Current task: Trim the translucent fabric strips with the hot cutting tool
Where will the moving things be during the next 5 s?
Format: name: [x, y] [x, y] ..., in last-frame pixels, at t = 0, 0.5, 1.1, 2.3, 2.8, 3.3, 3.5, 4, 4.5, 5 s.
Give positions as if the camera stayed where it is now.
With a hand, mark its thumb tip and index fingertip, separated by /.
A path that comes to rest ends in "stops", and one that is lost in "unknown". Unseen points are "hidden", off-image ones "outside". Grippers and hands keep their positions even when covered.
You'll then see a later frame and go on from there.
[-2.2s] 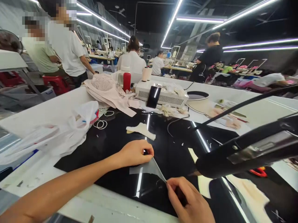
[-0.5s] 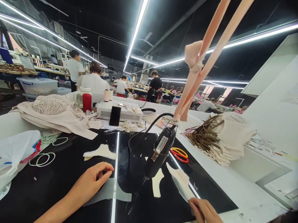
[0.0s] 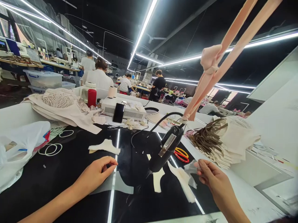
translucent fabric strip: [195, 165] [199, 163] [195, 163] [128, 191] [128, 187] [128, 185] [127, 180] [125, 176] [122, 178] [122, 192]
translucent fabric strip: [190, 172] [190, 167] [169, 180] stops
left hand: [116, 165]/[116, 168] [116, 165]/[116, 167] [116, 166]/[116, 168] [129, 191]/[121, 196] [126, 189]/[120, 192] [123, 186]/[119, 187] [121, 179]/[116, 180] [120, 166]/[108, 173] [118, 160]/[109, 170] [116, 168]/[109, 176]
right hand: [200, 159]/[198, 165] [205, 157]/[202, 162] [203, 153]/[201, 158] [143, 173]/[128, 177] [132, 178]/[130, 184] [131, 177]/[130, 175] [134, 177]/[134, 175] [137, 174]/[139, 190] [133, 180]/[137, 199] [141, 183]/[127, 192]

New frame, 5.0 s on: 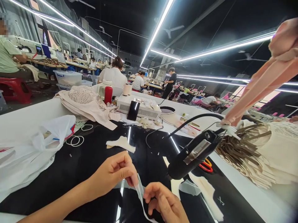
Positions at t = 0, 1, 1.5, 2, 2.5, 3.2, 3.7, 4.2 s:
translucent fabric strip: [141, 193] [140, 192] [142, 180] [140, 180] [134, 178] [130, 179] [130, 179] [133, 177]
translucent fabric strip: [123, 185] [123, 185] [123, 185] [123, 185] [123, 185] [128, 178] [128, 178] hidden
left hand: [136, 168]/[127, 174] [144, 177]/[141, 178] [144, 182]/[136, 187] [141, 178]/[135, 182] [130, 175]/[127, 176] [123, 178]/[120, 182] [122, 177]/[120, 183] [130, 183]/[131, 185]
right hand: [162, 187]/[144, 192] [144, 178]/[142, 188] [148, 173]/[145, 171] [144, 179]/[140, 181] [142, 179]/[137, 179] [137, 182]/[134, 181] stops

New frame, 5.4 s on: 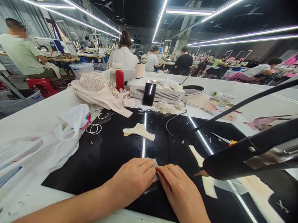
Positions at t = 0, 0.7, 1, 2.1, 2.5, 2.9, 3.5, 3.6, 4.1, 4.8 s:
black hot cutting tool: [255, 153] [255, 153] [276, 147] [208, 134] [205, 133] [200, 133] [192, 130] [198, 130] [262, 165] [287, 177]
translucent fabric strip: [155, 166] [160, 178] [162, 180] stops
left hand: [156, 178]/[156, 171] [161, 187]/[158, 175] [162, 193]/[158, 179] [162, 192]/[156, 181] [162, 193]/[155, 181] [163, 193]/[157, 180] [162, 193]/[157, 181] [162, 193]/[157, 181] [161, 192]/[159, 181] [159, 191]/[159, 182]
right hand: [162, 172]/[158, 175] [261, 181]/outside [246, 149]/[249, 126] [181, 138]/[195, 125] [177, 135]/[192, 123] [174, 135]/[189, 123] [169, 133]/[184, 120] [173, 135]/[189, 120] [219, 166]/[237, 142] [224, 174]/[243, 149]

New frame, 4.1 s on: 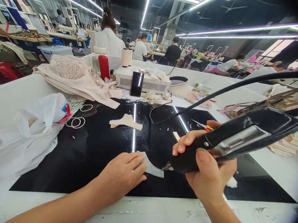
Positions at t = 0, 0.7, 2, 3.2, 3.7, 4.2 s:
black hot cutting tool: [230, 140] [239, 145] [249, 150] [249, 153] [258, 161] [224, 152]
translucent fabric strip: [148, 165] [148, 165] [140, 159] [140, 158] [140, 158] [140, 163]
translucent fabric strip: [148, 166] [148, 166] [140, 159] [140, 158] [140, 158] [140, 165]
left hand: [147, 175]/[146, 166] [146, 174]/[146, 167] [160, 187]/[159, 178] [159, 186]/[159, 178] [160, 186]/[160, 179] [120, 174]/[125, 162]
right hand: [196, 146]/[212, 124] [200, 152]/[216, 129] [205, 157]/[220, 133] [203, 155]/[218, 134] [209, 163]/[223, 139] [197, 157]/[206, 127]

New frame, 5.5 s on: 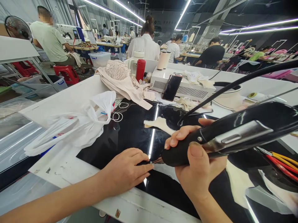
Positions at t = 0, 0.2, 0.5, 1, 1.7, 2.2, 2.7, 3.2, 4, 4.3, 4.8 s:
black hot cutting tool: [233, 134] [227, 134] [223, 133] [230, 140] outside [293, 156] [280, 156] [283, 161] [286, 164] [284, 161] [289, 159]
translucent fabric strip: [165, 169] [165, 169] [164, 169] [164, 172] [175, 178] [174, 179] [174, 179] [171, 174] [168, 171] [168, 168] [161, 160]
translucent fabric strip: [165, 170] [165, 169] [164, 170] [164, 172] [174, 179] [174, 181] [174, 181] [171, 176] [168, 172] [168, 169] [160, 161]
left hand: [149, 172]/[153, 168] [149, 172]/[153, 167] [148, 168]/[152, 167] [147, 163]/[151, 163] [160, 171]/[165, 169] [161, 193]/[174, 170] [163, 196]/[176, 170] [161, 190]/[174, 165] [161, 188]/[175, 163] [158, 185]/[172, 164] [144, 142]/[152, 147]
right hand: [188, 138]/[201, 123] [184, 138]/[197, 123] [184, 136]/[196, 124] [182, 142]/[195, 128] [234, 148]/[265, 133] [224, 155]/[246, 136] [217, 155]/[238, 137] [224, 159]/[240, 139] [221, 161]/[232, 140] [226, 161]/[236, 138] [229, 152]/[250, 138]

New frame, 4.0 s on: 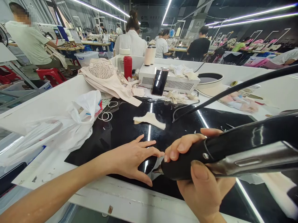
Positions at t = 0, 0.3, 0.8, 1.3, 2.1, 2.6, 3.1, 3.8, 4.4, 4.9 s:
black hot cutting tool: [242, 152] [242, 150] [249, 146] [263, 140] [276, 147] [272, 154] [291, 175] outside [254, 170] [265, 146]
translucent fabric strip: [158, 167] [158, 165] [151, 157] [161, 163] [160, 164] [160, 165] [160, 165] [160, 166] [158, 161] [163, 160]
translucent fabric strip: [158, 168] [158, 166] [151, 158] [161, 165] [160, 165] [160, 167] [160, 167] [160, 168] [158, 162] [163, 161]
left hand: [152, 185]/[165, 158] [149, 183]/[161, 160] [134, 141]/[142, 146] [165, 191]/[167, 159] [166, 187]/[167, 159] [166, 190]/[167, 157] [165, 192]/[169, 159] [165, 192]/[169, 160] [157, 172]/[162, 153] [150, 167]/[155, 163]
right hand: [192, 155]/[203, 133] [195, 155]/[207, 131] [203, 144]/[221, 129] [205, 143]/[223, 126] [214, 149]/[232, 131] [209, 154]/[226, 134] [225, 174]/[238, 147] [235, 188]/[243, 155] [207, 168]/[227, 149] [220, 146]/[237, 142]

